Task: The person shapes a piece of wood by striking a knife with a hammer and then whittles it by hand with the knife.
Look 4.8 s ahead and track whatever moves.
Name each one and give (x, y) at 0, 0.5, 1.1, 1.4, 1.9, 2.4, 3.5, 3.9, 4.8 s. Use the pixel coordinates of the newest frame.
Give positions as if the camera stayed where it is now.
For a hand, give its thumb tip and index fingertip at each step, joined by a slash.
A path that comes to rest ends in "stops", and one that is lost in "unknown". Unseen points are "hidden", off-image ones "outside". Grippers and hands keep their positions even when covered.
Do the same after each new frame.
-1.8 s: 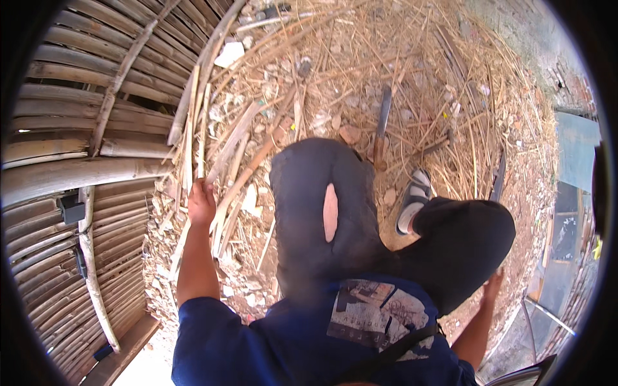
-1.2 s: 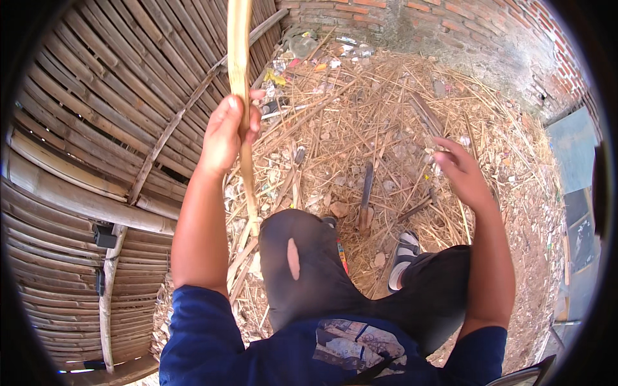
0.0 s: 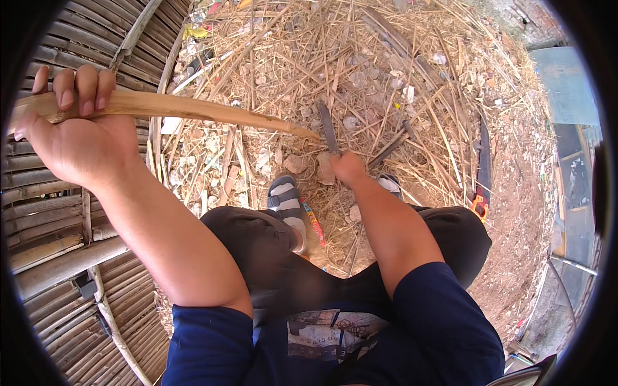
long pale bamboo strip: (198, 109) (154, 109) (145, 135) (145, 137) (156, 127) (157, 122) (147, 121) stops
wooden-handled machete knife: (330, 137) (344, 103) (270, 119) (289, 124) (258, 131) (245, 129) (259, 128) (238, 136) (253, 133)
right hand: (332, 159)/(342, 160) (359, 142)/(372, 137) (317, 179)/(321, 155) (325, 175)/(334, 146) (294, 185)/(303, 164) (286, 177)/(297, 155) (308, 174)/(311, 147) (274, 191)/(282, 178) (271, 179)/(287, 166)

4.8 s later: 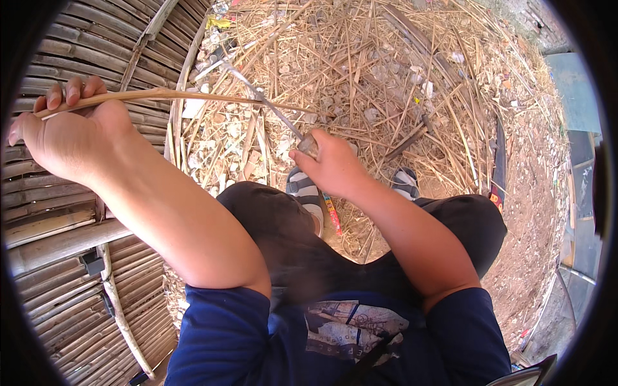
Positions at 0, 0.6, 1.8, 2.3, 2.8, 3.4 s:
long pale bamboo strip: (174, 95) (186, 98) (186, 97) (187, 102) (180, 104) (174, 99)
wooden-handled machete knife: (277, 113) (255, 118) (277, 123) (285, 124) (290, 112) (286, 112)
right hand: (293, 158)/(309, 147) (296, 167)/(302, 146) (306, 169)/(312, 149) (313, 163)/(319, 145) (313, 162)/(315, 142) (317, 157)/(323, 138)

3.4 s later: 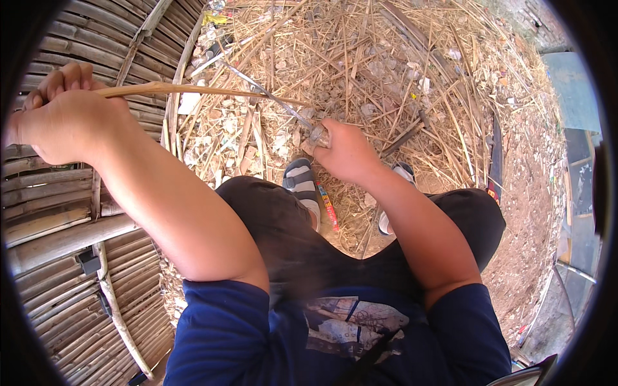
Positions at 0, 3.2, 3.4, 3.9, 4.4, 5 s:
long pale bamboo strip: (174, 88) (207, 84) (204, 87) (197, 81) (150, 79) outside
wooden-handled machete knife: (285, 105) (269, 104) (301, 119) (307, 116) (300, 114) hidden
right hand: (316, 151)/(322, 132) (287, 151)/(292, 141) (304, 155)/(312, 144) (306, 150)/(313, 140) (304, 150)/(311, 139) (487, 0)/outside

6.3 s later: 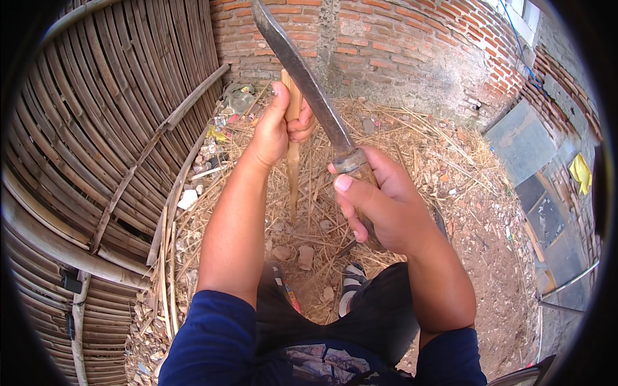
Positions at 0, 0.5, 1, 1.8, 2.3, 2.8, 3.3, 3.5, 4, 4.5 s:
long pale bamboo strip: (294, 152) (293, 152) (292, 142) (285, 163) (270, 152) (271, 156) (256, 166) (241, 173) (239, 161) (255, 156)
wooden-handled machete knife: (327, 116) (331, 116) (324, 115) (249, 135) (210, 135) (203, 137) (145, 134) (112, 141) (132, 124) (172, 131)
dark-handled hammer: (347, 248) (347, 248) (347, 248) (347, 248) (347, 248) (347, 248) (347, 248) (347, 248) (356, 244) (396, 233)
left hand: (270, 80)/(303, 121) (272, 79)/(304, 121) (247, 134)/(281, 131) (249, 173)/(264, 188) (191, 192)/(213, 192) (180, 185)/(198, 201) (125, 200)/(146, 205) (102, 203)/(124, 206) (117, 189)/(135, 205) (155, 188)/(169, 201)
right hand: (339, 179)/(331, 171) (339, 177)/(336, 175) (329, 174)/(362, 124) (301, 165)/(332, 122) (254, 149)/(262, 135) (251, 156)/(268, 127) (378, 197)/(381, 197) (377, 232)/(378, 232) (345, 255)/(346, 252) (397, 245)/(397, 242)

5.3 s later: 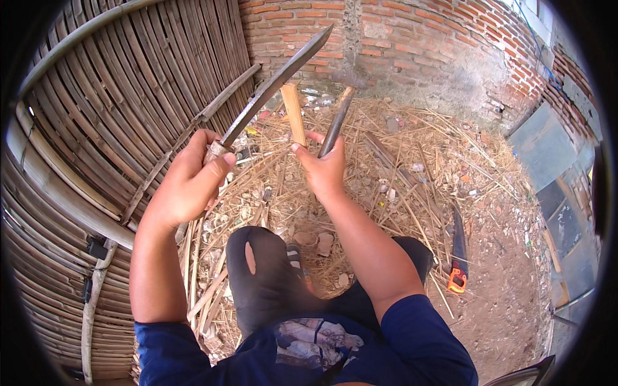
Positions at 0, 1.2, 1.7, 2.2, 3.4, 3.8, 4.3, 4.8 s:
long pale bamboo strip: (299, 140) (299, 144) (299, 148) (291, 148) (296, 152) stops
wooden-handled machete knife: (254, 106) (245, 95) (250, 97) (237, 93) (247, 106) (248, 107) (247, 111) (255, 110)
dark-handled hammer: (336, 124) (440, 30) (377, 45) (366, 49) (376, 51) (410, 33) (341, 111) (341, 80)
left hand: (229, 149)/(222, 157) (213, 123)/(203, 149) (216, 127)/(198, 147) (207, 122)/(193, 149) (219, 133)/(207, 154) (221, 135)/(210, 159) (225, 138)/(215, 161) (227, 143)/(216, 166)
right hand: (296, 145)/(319, 138) (441, 59)/(436, 50) (393, 69)/(397, 68) (397, 79)/(399, 78) (385, 84)/(392, 84) (398, 66)/(397, 68) (380, 132)/(383, 119) (363, 103)/(375, 101)

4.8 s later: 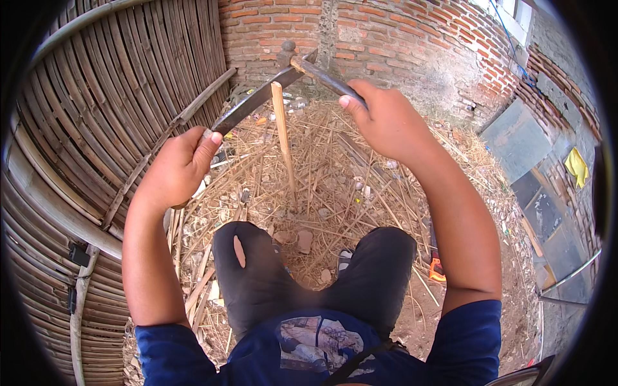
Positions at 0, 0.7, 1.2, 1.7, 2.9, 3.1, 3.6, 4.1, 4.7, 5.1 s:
dark-handled hammer: (325, 78) (346, 39) (343, 60) (343, 63) (369, 32) (346, 69) (369, 37) (381, 33) (397, 28) (337, 64)
right hand: (345, 99)/(355, 98) (366, 75)/(366, 50) (364, 89)/(363, 65) (369, 85)/(367, 60) (378, 55)/(374, 35) (365, 83)/(360, 61) (377, 73)/(368, 44) (414, 21)/(409, 1) (397, 45)/(392, 39) (370, 78)/(370, 62)

